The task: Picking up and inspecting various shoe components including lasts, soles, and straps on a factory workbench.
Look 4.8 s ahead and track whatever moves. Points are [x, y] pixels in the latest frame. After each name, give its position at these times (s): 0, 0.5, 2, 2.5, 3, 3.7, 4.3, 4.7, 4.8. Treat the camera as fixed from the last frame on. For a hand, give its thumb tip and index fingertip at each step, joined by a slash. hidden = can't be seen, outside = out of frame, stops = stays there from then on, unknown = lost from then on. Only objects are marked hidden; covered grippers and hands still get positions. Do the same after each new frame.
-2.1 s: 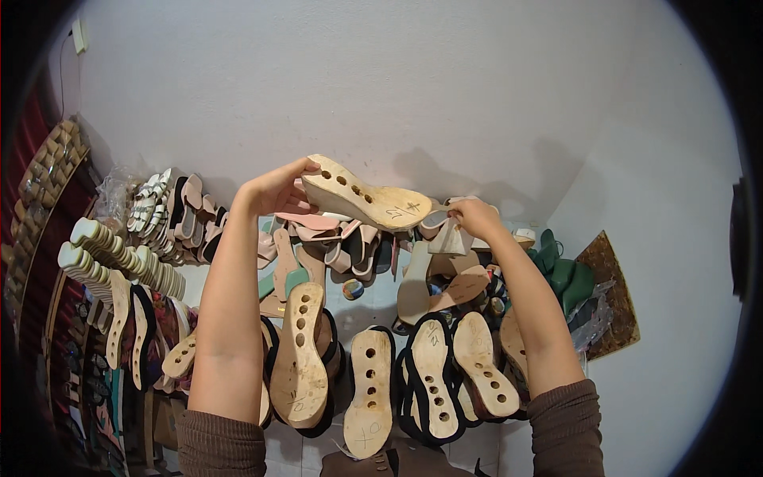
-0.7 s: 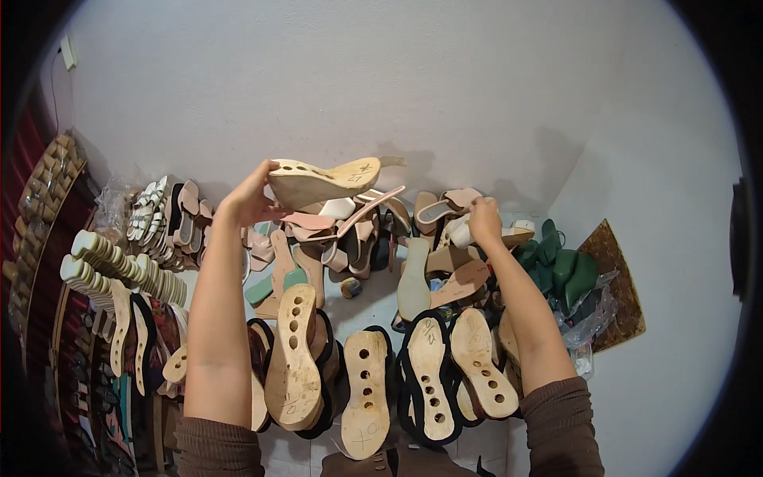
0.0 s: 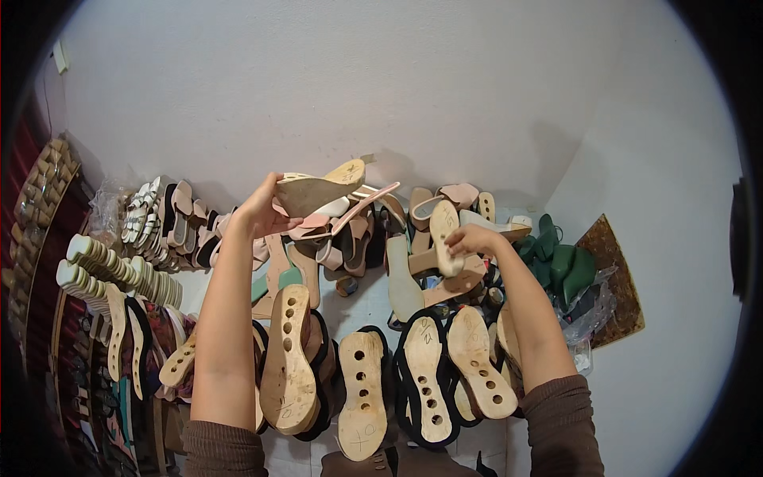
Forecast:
wooden wedge sole with off-white sides: [317, 190] [349, 183] [272, 239] [150, 306] [150, 324] [182, 326] [191, 324] stops
beige heeled sandal: [446, 236] [434, 246] hidden [409, 262] stops
left hand: [282, 175]/[284, 191] [311, 164]/[317, 185] [198, 285]/[224, 256] [147, 360]/[139, 299] [142, 366]/[140, 309] [171, 355]/[179, 330] [185, 354]/[188, 329] stops
right hand: [454, 247]/[447, 240] [447, 190]/[444, 192] [308, 260]/[300, 256] [172, 320]/[183, 307] [165, 328]/[173, 325] [195, 328]/[199, 323] [199, 333]/[204, 324] [187, 334]/[207, 325] [185, 333]/[207, 323]

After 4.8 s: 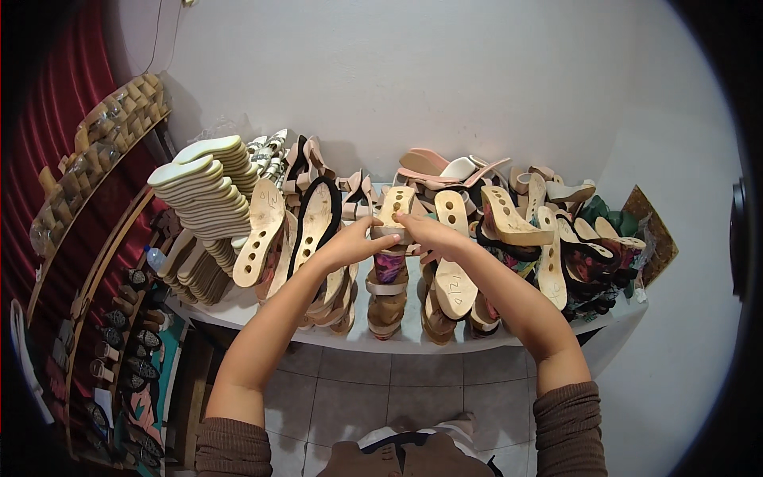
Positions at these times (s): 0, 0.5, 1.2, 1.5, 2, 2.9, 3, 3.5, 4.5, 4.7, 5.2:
left hand: [394, 241]/[380, 228] [390, 238]/[376, 230] [392, 229]/[374, 217] [377, 233]/[364, 224] [408, 302]/[356, 278] [404, 284]/[364, 273] [407, 283]/[365, 269] [408, 282]/[378, 266] [408, 271]/[374, 251] [412, 267]/[365, 240] [413, 267]/[381, 248]
right hand: [398, 212]/[400, 221] [392, 211]/[390, 222] [393, 212]/[404, 208] [403, 209]/[407, 208] [369, 264]/[399, 220] [377, 242]/[394, 218] [382, 237]/[395, 217] [375, 242]/[388, 225] [390, 238]/[395, 221] [401, 230]/[401, 210] [397, 237]/[407, 219]

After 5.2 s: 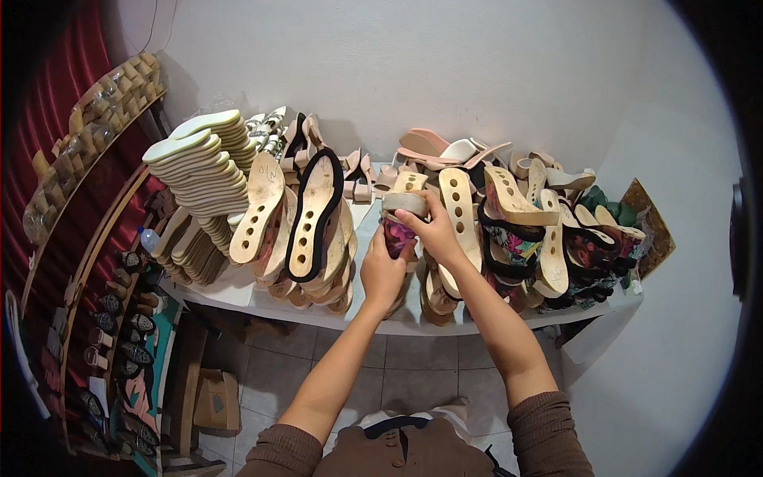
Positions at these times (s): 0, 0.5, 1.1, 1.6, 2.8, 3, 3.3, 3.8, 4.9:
wooden wedge sole with off-white sides: [407, 196] [418, 171] [415, 182] [442, 130] [417, 210] stops
purple floral wedge sole: [398, 233] [386, 213] [395, 222] [392, 221] [388, 221] [385, 208] [385, 221] [410, 184] [388, 220]
wooden sole with white-edged heel: hidden hidden hidden hidden hidden hidden [392, 274] [387, 239] [386, 269]
left hand: [415, 244]/[383, 225] [397, 233]/[370, 224] [406, 248]/[371, 230] [404, 254]/[370, 236] [412, 264]/[377, 242] [412, 262]/[378, 243] [417, 279]/[373, 247] [404, 273]/[381, 265] [408, 280]/[365, 252]
right hand: [400, 213]/[410, 196] [420, 192]/[428, 177] [423, 200]/[428, 184] [442, 116]/[448, 118] [391, 147]/[397, 140] [387, 239]/[388, 206] [391, 245]/[393, 226] [424, 221]/[429, 197] [391, 243]/[392, 221]

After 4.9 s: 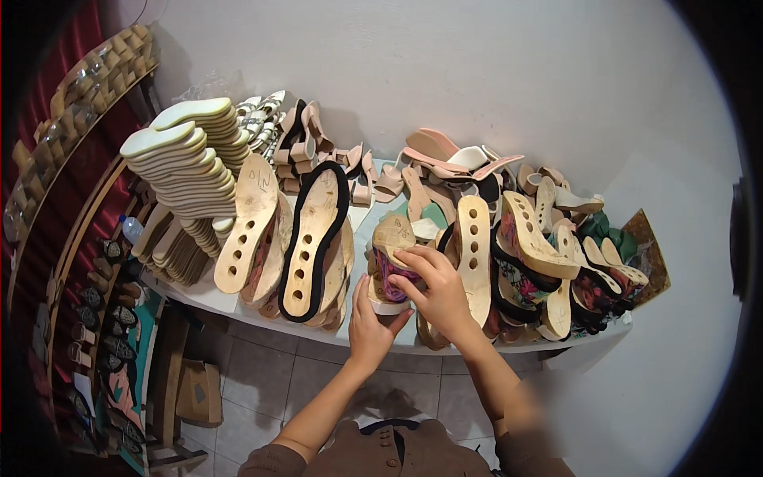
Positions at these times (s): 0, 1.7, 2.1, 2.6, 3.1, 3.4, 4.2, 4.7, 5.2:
wooden wedge sole with off-white sides: [423, 228] [423, 228] [423, 228] [423, 228] [423, 228] [421, 223] [427, 230] [438, 171] [480, 87]
left hand: [410, 312]/[365, 278] [399, 319]/[381, 287] [429, 235]/[427, 217] [460, 150]/[452, 142] [394, 220]/[390, 213] [402, 233]/[389, 227] [399, 252]/[406, 233] [401, 191]/[409, 173] [439, 111]/[428, 68]
right hand: [398, 280]/[402, 254] [427, 288]/[435, 270] [465, 203]/[471, 203] [499, 167]/[491, 153] [503, 173]/[498, 166] [505, 175]/[502, 168] [522, 184]/[519, 177] [534, 170]/[532, 164] [541, 152]/[536, 143]

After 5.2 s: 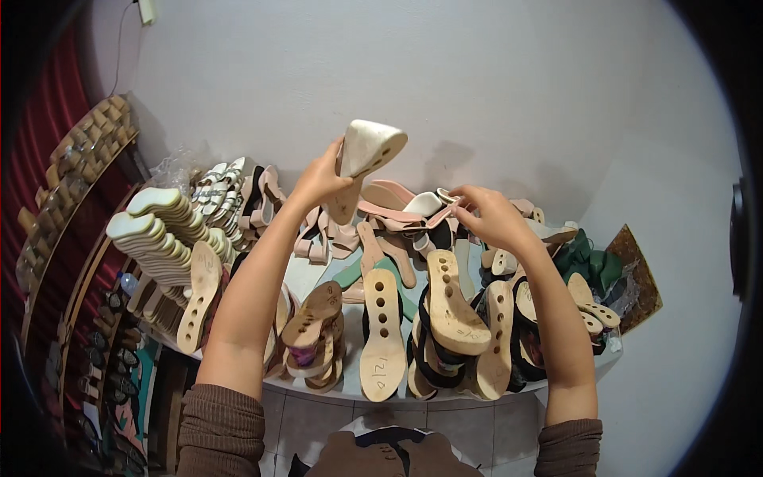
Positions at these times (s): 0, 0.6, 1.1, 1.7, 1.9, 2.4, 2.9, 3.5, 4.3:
wooden wedge sole with off-white sides: [361, 165] [388, 289] [399, 327] [395, 329] [403, 329] [391, 338] [392, 336] [381, 334] [389, 329]
left hand: [352, 182]/[342, 137] [378, 267]/[375, 239] [377, 315]/[373, 281] [364, 355]/[365, 332] [365, 358]/[367, 335] [369, 368]/[371, 342] [367, 367]/[369, 344] [366, 370]/[359, 340] [376, 366]/[366, 336]
right hand: [458, 211]/[456, 199] [410, 277]/[411, 246] [414, 319]/[408, 298] [415, 333]/[405, 321] [418, 334]/[410, 322] [415, 342]/[410, 326] [415, 343]/[411, 327] [394, 355]/[401, 327] [405, 350]/[412, 328]

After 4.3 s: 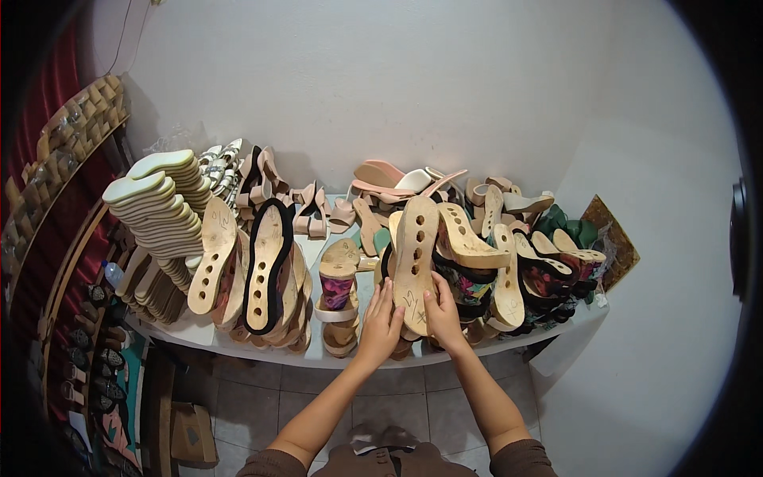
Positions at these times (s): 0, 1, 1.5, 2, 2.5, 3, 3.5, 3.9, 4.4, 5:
left hand: [402, 309]/[388, 282] [400, 310]/[385, 286] [388, 325]/[373, 303] [386, 337]/[372, 316] [399, 360]/[388, 338] [538, 379]/[545, 363] [581, 345]/[582, 330] [576, 318]/[572, 300] [566, 284]/[555, 271] [565, 276]/[554, 264]
right hand: [426, 291]/[429, 273] [430, 299]/[434, 279] [416, 326]/[420, 302] [402, 400]/[403, 394] outside [608, 404]/[644, 411] [610, 315]/[611, 302] [587, 299]/[587, 288] [581, 270]/[579, 261] [582, 274]/[587, 252]

